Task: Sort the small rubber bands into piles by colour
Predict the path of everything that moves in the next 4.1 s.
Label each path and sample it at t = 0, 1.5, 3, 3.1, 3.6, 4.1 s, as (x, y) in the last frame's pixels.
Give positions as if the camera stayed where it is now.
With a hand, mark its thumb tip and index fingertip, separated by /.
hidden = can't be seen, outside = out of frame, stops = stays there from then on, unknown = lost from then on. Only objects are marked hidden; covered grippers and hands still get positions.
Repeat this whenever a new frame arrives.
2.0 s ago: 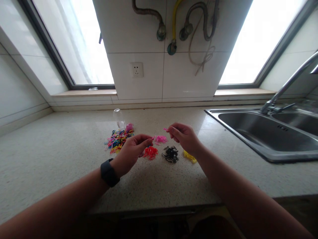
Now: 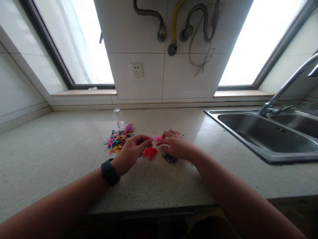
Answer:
blue rubber band: hidden (151, 143) (176, 127) stops
right hand: (162, 148)/(158, 146) (151, 147)/(153, 145) (179, 126)/(179, 128) stops

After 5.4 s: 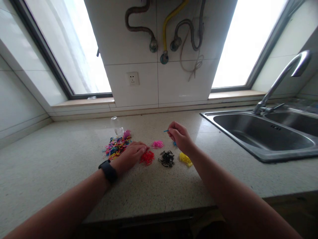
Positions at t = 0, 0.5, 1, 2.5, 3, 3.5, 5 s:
blue rubber band: (166, 131) (167, 130) (167, 130) (176, 125) (180, 127) (180, 138) hidden
left hand: (146, 147)/(151, 149) (147, 148)/(151, 151) (150, 145)/(154, 141) (141, 146)/(146, 151) (141, 146)/(146, 151) stops
right hand: (169, 130)/(171, 133) (170, 130)/(172, 132) (170, 130)/(172, 132) (180, 124)/(182, 128) (182, 124)/(183, 128) (182, 136)/(181, 138) (183, 136)/(179, 138)

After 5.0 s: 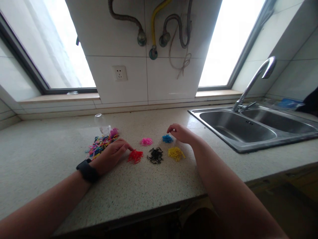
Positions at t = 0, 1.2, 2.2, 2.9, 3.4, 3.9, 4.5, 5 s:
black rubber band: hidden hidden hidden hidden (133, 138) (139, 141) (144, 139) (147, 133)
red rubber band: hidden hidden hidden (118, 135) (133, 134) (138, 139) (138, 140) (141, 144)
left hand: (128, 145)/(133, 151) (101, 139)/(104, 139) (104, 141)/(105, 142) (117, 135)/(119, 134) (131, 136)/(134, 135) (137, 141)/(138, 141) (136, 142)/(136, 138) (139, 147)/(140, 142)
right hand: (171, 132)/(167, 134) (169, 128)/(166, 130) (168, 130)/(165, 131) (167, 130)/(164, 131) (160, 134)/(156, 134) (139, 148)/(142, 143) (147, 140)/(148, 141) (150, 136)/(151, 137)

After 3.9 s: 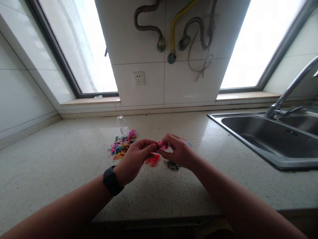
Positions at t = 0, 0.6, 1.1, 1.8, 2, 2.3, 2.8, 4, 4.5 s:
black rubber band: (158, 145) (163, 143) (166, 137) (167, 137) (167, 136) (167, 138) (167, 139) (169, 151) (168, 156)
red rubber band: (158, 143) (158, 144) (161, 148) (156, 146) (156, 146) (152, 150) (152, 154) hidden hidden
left hand: (157, 145)/(158, 145) (157, 146)/(156, 142) (159, 152)/(159, 146) (154, 150)/(153, 144) (154, 150)/(153, 145) (151, 154)/(151, 150) (152, 156)/(153, 154) (147, 149)/(147, 150) (148, 149)/(148, 150)
right hand: (158, 152)/(162, 148) (166, 145)/(167, 145) (169, 141)/(171, 141) (171, 140)/(172, 140) (171, 140)/(172, 140) (170, 141)/(171, 141) (170, 141)/(171, 142) (171, 150)/(172, 150) (172, 155)/(169, 156)

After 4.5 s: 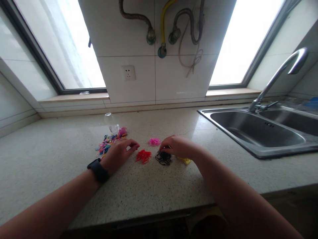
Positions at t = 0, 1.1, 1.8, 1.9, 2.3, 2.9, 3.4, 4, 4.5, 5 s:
pink rubber band: hidden hidden hidden hidden hidden hidden hidden hidden (136, 137) (148, 143)
red rubber band: hidden hidden hidden hidden hidden hidden hidden hidden (136, 134) (147, 142)
left hand: (139, 146)/(138, 147) (120, 134)/(119, 134) (121, 138)/(121, 138) (121, 137)/(121, 138) (120, 133)/(120, 135) (121, 134)/(121, 133) (121, 133)/(123, 130) (121, 130)/(122, 128) (136, 137)/(137, 134) (147, 145)/(149, 143)
right hand: (163, 151)/(160, 152) (175, 126)/(173, 127) (173, 127)/(172, 128) (173, 128)/(172, 129) (173, 128)/(172, 129) (172, 129)/(171, 129) (172, 129)/(171, 130) (171, 129)/(170, 130) (164, 134)/(163, 135) (147, 152)/(150, 146)

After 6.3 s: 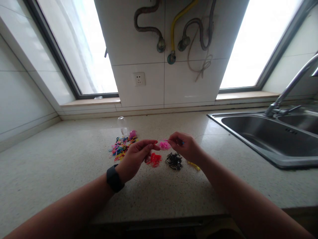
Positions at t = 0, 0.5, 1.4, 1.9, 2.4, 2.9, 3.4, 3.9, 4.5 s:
pink rubber band: (166, 141) (166, 140) (166, 139) (167, 139) (170, 130) (163, 140) (162, 144) hidden hidden
red rubber band: (157, 143) (156, 143) (153, 151) (154, 154) hidden hidden hidden hidden hidden
left hand: (153, 145)/(156, 142) (154, 146)/(156, 142) (151, 153)/(154, 148) (148, 156)/(155, 153) (148, 152)/(154, 148) (147, 152)/(154, 149) (147, 152)/(153, 149) (146, 151)/(153, 149) (132, 135)/(135, 133)
right hand: (169, 142)/(170, 143) (170, 142)/(170, 143) (169, 141)/(169, 142) (169, 141)/(169, 141) (172, 130)/(170, 133) (166, 139)/(166, 141) (165, 143)/(164, 144) (169, 141)/(165, 140) (178, 134)/(175, 133)

